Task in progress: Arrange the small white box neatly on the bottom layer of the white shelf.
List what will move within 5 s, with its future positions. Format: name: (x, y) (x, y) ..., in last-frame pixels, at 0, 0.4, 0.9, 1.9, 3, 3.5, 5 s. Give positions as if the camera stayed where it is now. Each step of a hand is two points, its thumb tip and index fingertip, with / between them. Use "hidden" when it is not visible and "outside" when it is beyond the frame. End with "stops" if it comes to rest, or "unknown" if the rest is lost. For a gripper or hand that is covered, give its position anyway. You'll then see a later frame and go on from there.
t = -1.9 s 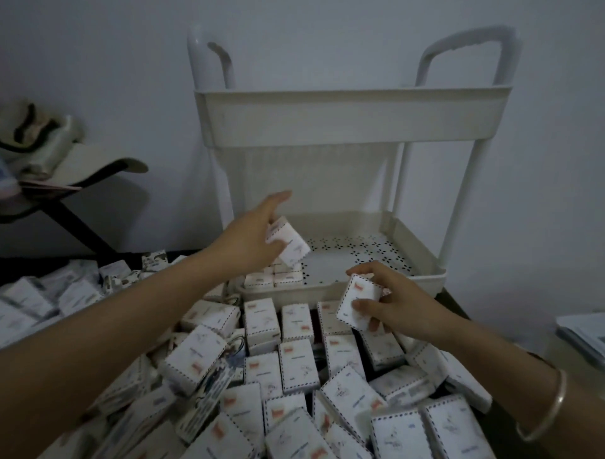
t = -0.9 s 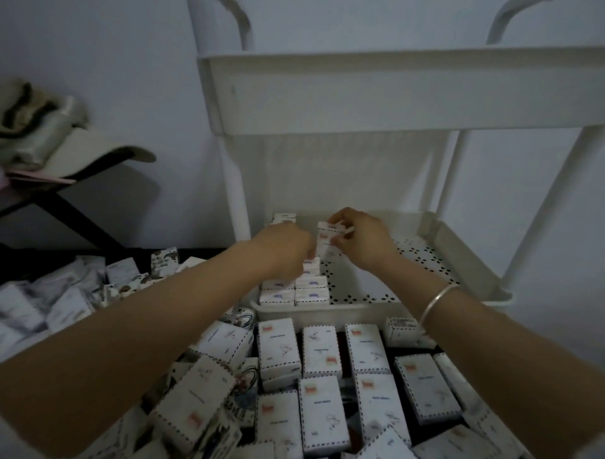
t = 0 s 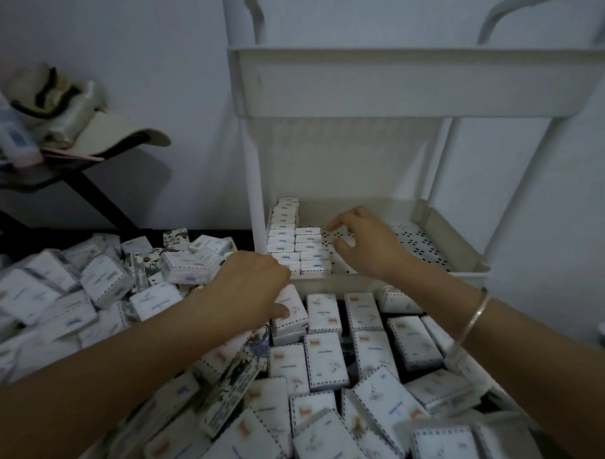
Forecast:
small white box: (290, 308) (294, 314) (304, 303) (322, 209) hidden (308, 224) (308, 224)
small white box: (400, 301) (400, 301) (407, 297) (371, 238) (313, 213) (309, 217) (309, 217)
small white box: (389, 405) (389, 405) (389, 405) (389, 405) (389, 405) (389, 405) (353, 321)
small white box: (444, 443) (444, 443) (444, 443) hidden hidden hidden (428, 330)
left hand: (294, 307)/(280, 285) (301, 325)/(302, 274) (309, 318)/(316, 269) (314, 209)/(323, 198) (303, 230)/(307, 216) (351, 267)/(362, 268) (373, 357)/(377, 307)
right hand: (332, 236)/(327, 225) (413, 276)/(395, 266) (413, 299)/(408, 280) (384, 234)/(381, 218) (321, 214)/(311, 211) (328, 218)/(322, 194) (422, 345)/(410, 278)

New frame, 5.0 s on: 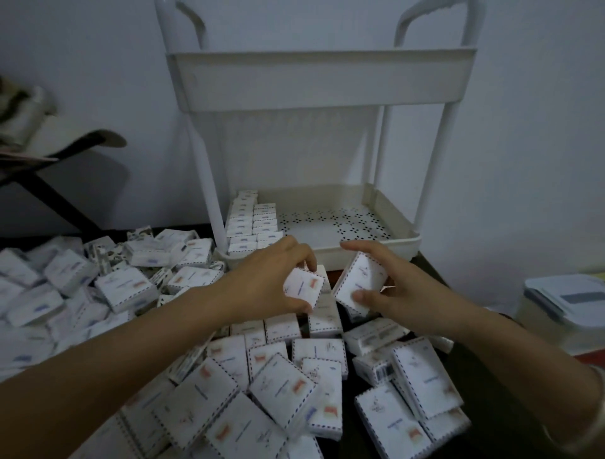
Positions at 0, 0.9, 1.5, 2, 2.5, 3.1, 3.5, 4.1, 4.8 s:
small white box: (303, 287) (275, 195) (266, 166) (273, 189) (273, 203) hidden hidden hidden hidden
small white box: (360, 283) (298, 181) (265, 202) (263, 212) hidden hidden hidden hidden hidden
small white box: (283, 389) (283, 389) (283, 389) (283, 389) (283, 389) (283, 389) (283, 389) (297, 374) (278, 221)
small white box: (426, 377) (426, 377) (426, 377) (426, 377) (426, 377) (426, 377) (426, 377) (389, 334) (305, 197)
left hand: (317, 310)/(320, 270) (272, 170)/(277, 183) (265, 157)/(261, 160) (267, 187)/(267, 173) (259, 204)/(263, 191) (336, 226)/(339, 231) (346, 317)/(358, 317) (325, 413)/(315, 330) (265, 198)/(276, 214)
right hand: (352, 292)/(339, 239) (282, 173)/(293, 186) (268, 187)/(261, 198) (260, 198)/(270, 207) (285, 196)/(280, 205) (349, 233)/(334, 230) (386, 324)/(386, 297) (369, 344)/(381, 305) (307, 179)/(317, 192)

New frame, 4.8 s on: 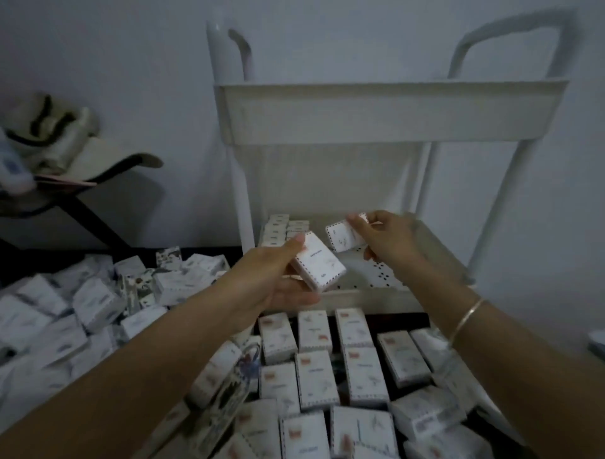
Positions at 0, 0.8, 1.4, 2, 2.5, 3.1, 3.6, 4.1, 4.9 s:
small white box: (317, 261) (304, 197) (307, 204) (309, 216) hidden hidden hidden hidden hidden
small white box: (346, 233) (305, 220) (296, 221) hidden hidden hidden hidden hidden hidden
small white box: (426, 411) (426, 411) (426, 411) (426, 411) (426, 411) (426, 411) (438, 402) (392, 344) (293, 277)
small white box: (466, 375) (466, 375) (466, 375) (466, 375) (466, 375) (466, 375) (469, 373) (463, 336) (343, 270)
left hand: (307, 238)/(316, 254) (300, 187)/(304, 180) (304, 194)/(309, 189) (301, 218)/(297, 218) (326, 225)/(322, 204) (468, 412)/(456, 371) (439, 415)/(425, 400) (382, 328)/(397, 339) (298, 269)/(299, 263)
right hand: (350, 213)/(358, 226) (309, 214)/(303, 224) (301, 219)/(317, 216) (305, 216)/(308, 206) (311, 219)/(315, 198) (468, 322)/(449, 316) (449, 385)/(460, 327) (455, 321)/(448, 311) (337, 270)/(334, 254)

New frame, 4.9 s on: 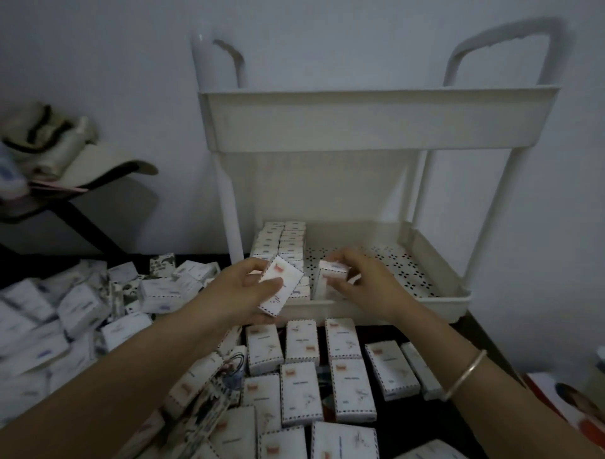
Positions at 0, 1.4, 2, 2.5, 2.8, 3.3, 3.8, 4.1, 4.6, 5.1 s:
small white box: (279, 285) (322, 282) (327, 282) (327, 282) (327, 282) (327, 282) hidden hidden hidden hidden
small white box: (332, 279) (326, 292) stops
small white box: (353, 389) (353, 389) (353, 389) (350, 387) (351, 391) (352, 391) (346, 337) (302, 272) (317, 243) (318, 263)
small white box: (392, 369) (392, 369) (392, 369) (382, 354) (378, 334) (368, 252) (328, 266) (324, 274) (319, 272) (319, 272)
left hand: (283, 277)/(286, 271) (319, 281)/(326, 275) (359, 387)/(359, 362) (358, 406)/(359, 350) (358, 407)/(356, 356) (357, 406)/(367, 356) (350, 356)/(357, 303) (304, 266)/(315, 243) (309, 244)/(326, 225) (307, 263)/(319, 249)
right hand: (327, 278)/(324, 262) (360, 282)/(341, 283) (394, 353)/(378, 334) (377, 384)/(361, 319) (371, 334)/(361, 311) (374, 259)/(375, 218) (337, 266)/(331, 251) (328, 280)/(318, 264) (320, 285)/(317, 264) (334, 262)/(336, 255)

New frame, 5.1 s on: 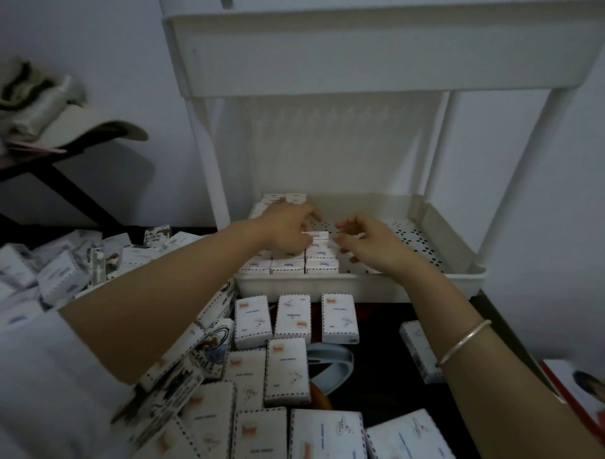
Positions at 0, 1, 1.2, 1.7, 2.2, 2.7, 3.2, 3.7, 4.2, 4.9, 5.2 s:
small white box: (286, 370) (295, 367) (298, 372) (287, 301) (290, 303) (306, 186) (315, 215) (312, 221) stops
small white box: (339, 317) (329, 332) (329, 330) (337, 247) (316, 216) (313, 228) stops
small white box: (252, 320) (252, 320) (252, 320) (252, 320) (252, 320) (252, 320) (252, 320) (252, 320) (252, 320) (272, 339) (275, 334)
small white box: (293, 316) (293, 316) (293, 316) (293, 316) (293, 316) (293, 316) (293, 316) (293, 316) (299, 325) (315, 339) (342, 320)
left hand: (304, 236)/(319, 222) (294, 383)/(292, 341) (296, 390)/(295, 339) (290, 313)/(296, 276) (291, 305)/(305, 275) (299, 184)/(308, 164) (313, 212)/(320, 200) (301, 214)/(310, 203) (249, 300)/(247, 297) (280, 334)/(270, 313) (288, 338)/(290, 299)
right hand: (333, 234)/(335, 227) (321, 334)/(329, 294) (319, 337)/(333, 287) (335, 238)/(336, 218) (320, 216)/(322, 199) (319, 224)/(319, 223) (322, 224)/(330, 222) (323, 213)/(323, 198) (326, 324)/(290, 317) (311, 349)/(291, 305) (329, 299)/(314, 279)

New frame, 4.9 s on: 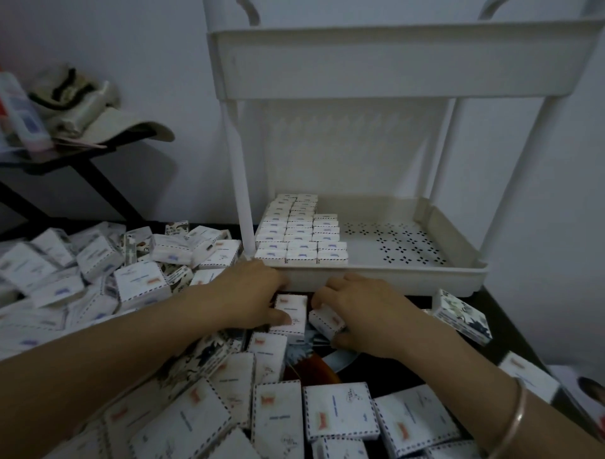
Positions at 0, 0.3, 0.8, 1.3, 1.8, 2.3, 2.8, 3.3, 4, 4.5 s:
small white box: (289, 316) (292, 312) (319, 193) (325, 205) (330, 217) (330, 215) (330, 214) (330, 211) (330, 211) hidden
small white box: (327, 321) (353, 303) (357, 285) (378, 237) (371, 184) (328, 196) (329, 206) stops
small white box: (438, 343) (438, 343) (438, 343) (438, 343) (438, 343) (438, 343) (438, 343) (438, 343) (409, 336) (361, 253)
small white box: (529, 377) (529, 377) (529, 377) (529, 377) (529, 377) (529, 377) (529, 377) (529, 377) (520, 383) (434, 288)
left hand: (294, 318)/(284, 299) (302, 320)/(303, 287) (316, 198)/(317, 181) (322, 199)/(328, 178) (316, 207)/(327, 211) (313, 202)/(324, 211) (311, 189)/(324, 198) (444, 313)/(424, 306) (417, 367)/(421, 310) (382, 267)/(355, 223)
right hand: (322, 332)/(304, 292) (341, 286)/(327, 268) (350, 279)/(333, 251) (378, 239)/(380, 206) (378, 182)/(375, 160) (329, 198)/(326, 191) (341, 199)/(341, 186) (476, 296)/(455, 294) (487, 386)/(500, 341) (422, 299)/(434, 269)

